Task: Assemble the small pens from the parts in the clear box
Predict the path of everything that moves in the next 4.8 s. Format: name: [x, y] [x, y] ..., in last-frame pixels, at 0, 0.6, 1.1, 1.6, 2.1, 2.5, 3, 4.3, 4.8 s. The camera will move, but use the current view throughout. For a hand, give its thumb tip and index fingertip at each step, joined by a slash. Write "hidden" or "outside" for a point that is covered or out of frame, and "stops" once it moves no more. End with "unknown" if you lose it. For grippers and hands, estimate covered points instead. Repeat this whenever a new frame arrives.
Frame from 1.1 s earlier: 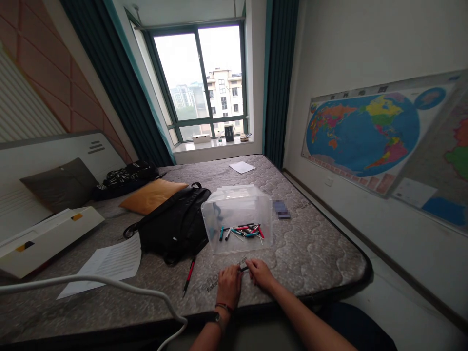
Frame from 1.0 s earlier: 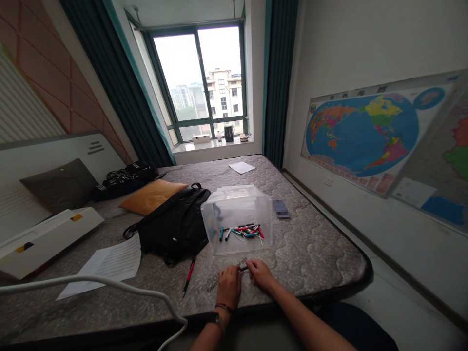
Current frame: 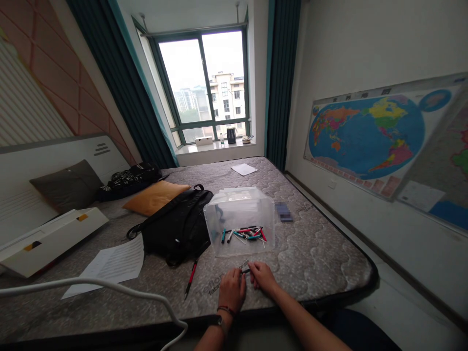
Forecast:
white pen with black grip: [244, 273] [242, 273] [241, 271] [238, 270] [238, 270] [234, 269] [233, 267] [237, 268] [243, 270]
left hand: [242, 276]/[243, 275] [242, 277]/[242, 275] [240, 274]/[241, 273] [239, 273]/[240, 272] [239, 273]/[240, 274] [236, 272]/[236, 270] [234, 271]/[235, 269] [238, 272]/[239, 271] [244, 276]/[244, 272]
right hand: [248, 262]/[250, 274] [249, 268]/[251, 270] [251, 265]/[257, 268] [254, 264]/[259, 268] [260, 259]/[266, 250] [249, 267]/[248, 260] [243, 266]/[242, 266] [248, 265]/[247, 270] [246, 263]/[251, 274]

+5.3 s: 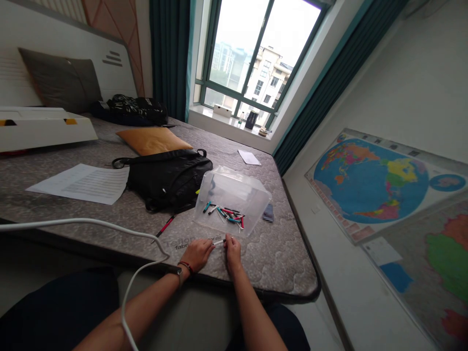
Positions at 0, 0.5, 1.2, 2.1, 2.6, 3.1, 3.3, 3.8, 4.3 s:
right hand: [229, 234]/[226, 245] [226, 238]/[226, 240] [226, 238]/[226, 238] [227, 238]/[226, 240] [226, 237]/[225, 244] [226, 241]/[227, 237] [226, 241]/[228, 235] [224, 236]/[224, 248] [229, 239]/[230, 240]

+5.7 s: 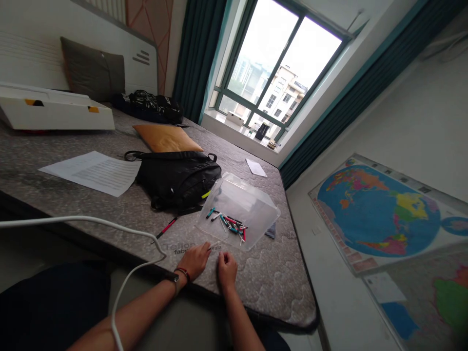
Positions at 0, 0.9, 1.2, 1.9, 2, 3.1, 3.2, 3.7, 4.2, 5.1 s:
white pen with black grip: [210, 249] [214, 256] [215, 255] hidden hidden [208, 247] [207, 248] [207, 241] [207, 235] [215, 252]
left hand: [210, 251]/[210, 251] [212, 259]/[214, 257] [212, 258]/[212, 260] [207, 249]/[209, 249] [207, 249]/[209, 249] [207, 253]/[210, 244] [206, 253]/[210, 244] [204, 243]/[206, 243] [203, 223]/[209, 225] [219, 239]/[220, 253]
right hand: [222, 252]/[220, 259] [220, 254]/[219, 257] [218, 254]/[218, 256] [220, 251]/[224, 252] [237, 243]/[240, 241] [235, 238]/[233, 239] [236, 242]/[239, 237] [229, 259]/[226, 258] stops

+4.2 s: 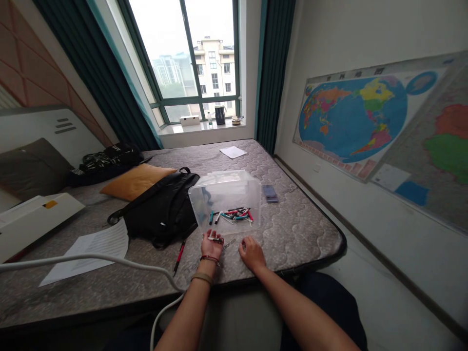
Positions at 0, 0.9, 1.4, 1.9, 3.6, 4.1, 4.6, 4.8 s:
white pen with black grip: [215, 239] [230, 247] [233, 249] hidden hidden hidden hidden [212, 253]
left hand: [206, 232]/[211, 230] [227, 235]/[234, 245] [234, 238]/[238, 252] unknown

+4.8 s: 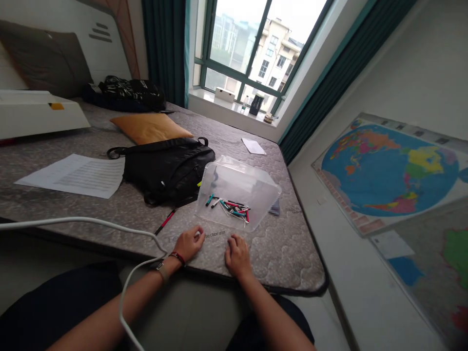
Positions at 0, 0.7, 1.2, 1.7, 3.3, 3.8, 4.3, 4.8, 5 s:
white pen with black grip: [197, 234] [209, 214] [217, 200] stops
red pen with black grip: [165, 222] [165, 222] [167, 220] [167, 230] [220, 245] stops
left hand: [204, 234]/[203, 237] [230, 203]/[231, 193] [173, 224]/[172, 219] [168, 233]/[169, 230] [222, 250]/[218, 247] [219, 246]/[216, 250] stops

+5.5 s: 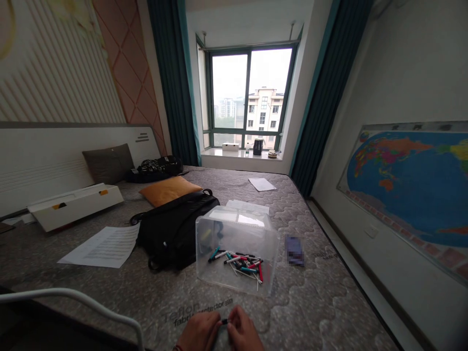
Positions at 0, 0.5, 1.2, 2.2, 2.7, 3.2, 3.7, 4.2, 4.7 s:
red pen with black grip: [224, 322] [223, 319] [223, 317] [221, 316] [221, 316] [221, 316] [223, 324] [233, 313] [235, 309]
left hand: [219, 324]/[217, 330] [219, 324]/[218, 330] [219, 323]/[217, 330] [218, 318]/[215, 326] [218, 319]/[215, 326] [218, 319]/[215, 327] [221, 327]/[218, 332] [221, 323]/[221, 318] [219, 320]/[218, 322]
right hand: [227, 318]/[229, 326] [226, 314]/[228, 328] [232, 312]/[238, 326] [234, 321]/[234, 317] [232, 343]/[232, 347] [227, 320]/[225, 326] [226, 321]/[226, 337] [249, 299]/[246, 315] [252, 296]/[249, 314]

